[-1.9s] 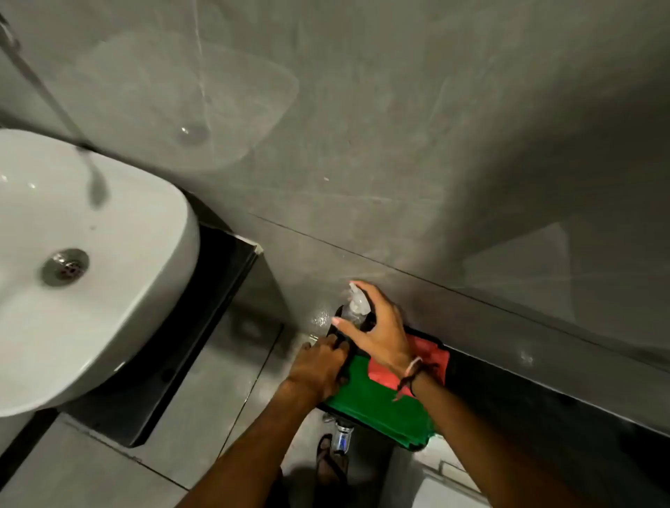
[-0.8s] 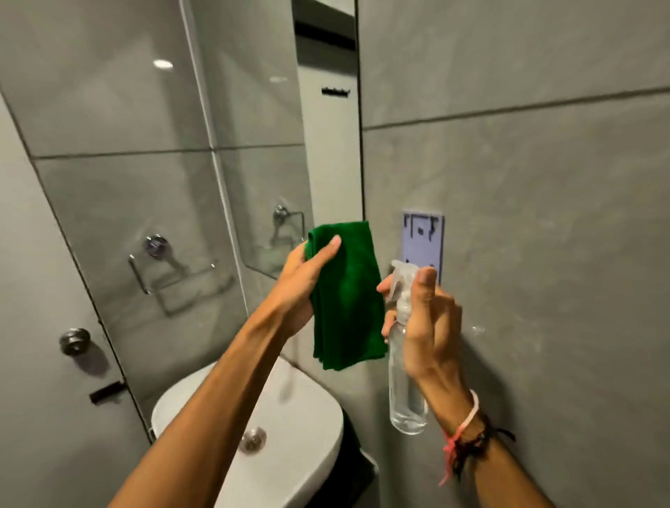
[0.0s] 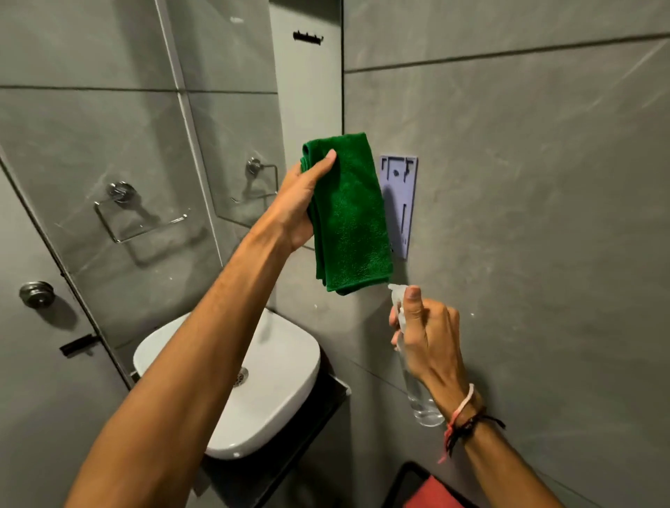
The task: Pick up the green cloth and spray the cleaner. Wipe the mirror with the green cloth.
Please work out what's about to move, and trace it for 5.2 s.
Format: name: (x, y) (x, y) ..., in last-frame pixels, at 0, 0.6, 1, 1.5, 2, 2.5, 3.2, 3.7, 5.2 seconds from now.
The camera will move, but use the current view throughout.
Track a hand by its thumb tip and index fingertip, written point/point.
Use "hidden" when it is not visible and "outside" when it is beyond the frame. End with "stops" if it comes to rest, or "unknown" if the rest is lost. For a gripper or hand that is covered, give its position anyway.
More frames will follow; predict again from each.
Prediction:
green cloth: (349, 214) (345, 347) (341, 365) (337, 365) (337, 358) (334, 338) outside outside (217, 124)
clear spray bottle: (414, 361) (424, 463) (413, 459) (414, 464) (397, 504) stops
left hand: (338, 157)/(348, 160) (340, 301)/(351, 301) (339, 323)/(347, 325) (336, 319)/(341, 322) (336, 314)/(344, 314) (336, 291)/(346, 293) outside outside (216, 118)/(200, 106)
right hand: (420, 287)/(393, 321) (424, 436)/(422, 428) (410, 442)/(410, 432) (416, 448)/(412, 443) (395, 479)/(394, 472) (356, 383)/(366, 356) outside outside outside

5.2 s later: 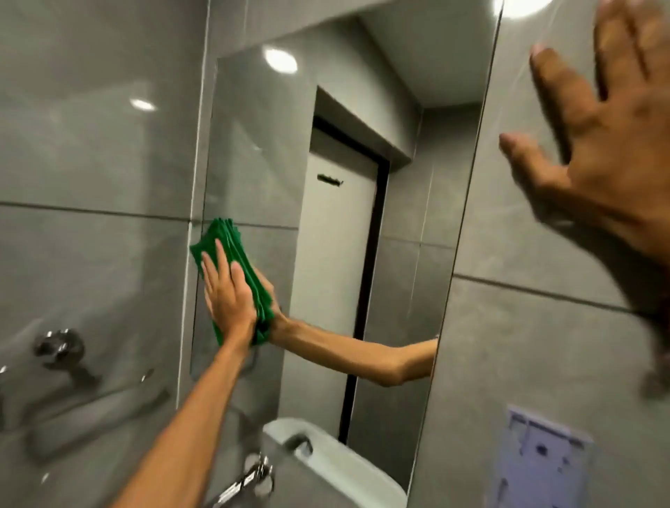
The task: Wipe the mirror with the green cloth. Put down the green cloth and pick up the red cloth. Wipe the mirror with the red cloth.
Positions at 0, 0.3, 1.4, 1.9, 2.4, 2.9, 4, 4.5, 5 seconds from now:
green cloth: (234, 281) (357, 477) outside hidden hidden hidden hidden hidden hidden
left hand: (233, 265)/(214, 247) (349, 431)/(307, 413) (587, 225)/(563, 177) outside unknown
right hand: (499, 131)/(553, 30) (520, 158)/(558, 83) outside unknown

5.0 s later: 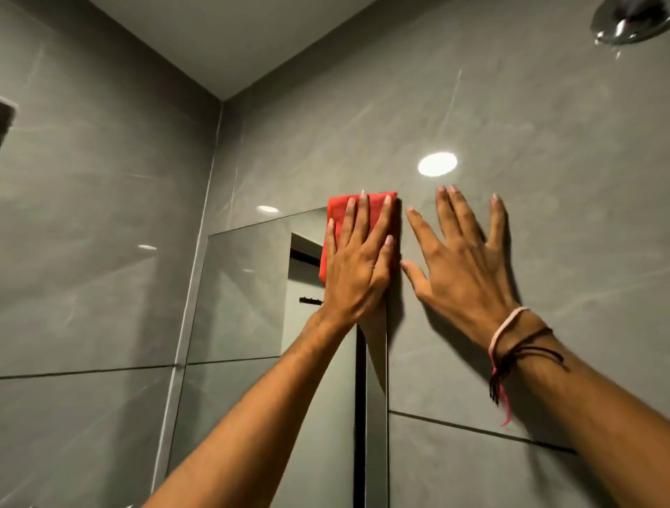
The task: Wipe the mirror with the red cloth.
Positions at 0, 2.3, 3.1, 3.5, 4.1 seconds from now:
red cloth: (356, 233) hidden (479, 244) outside hidden

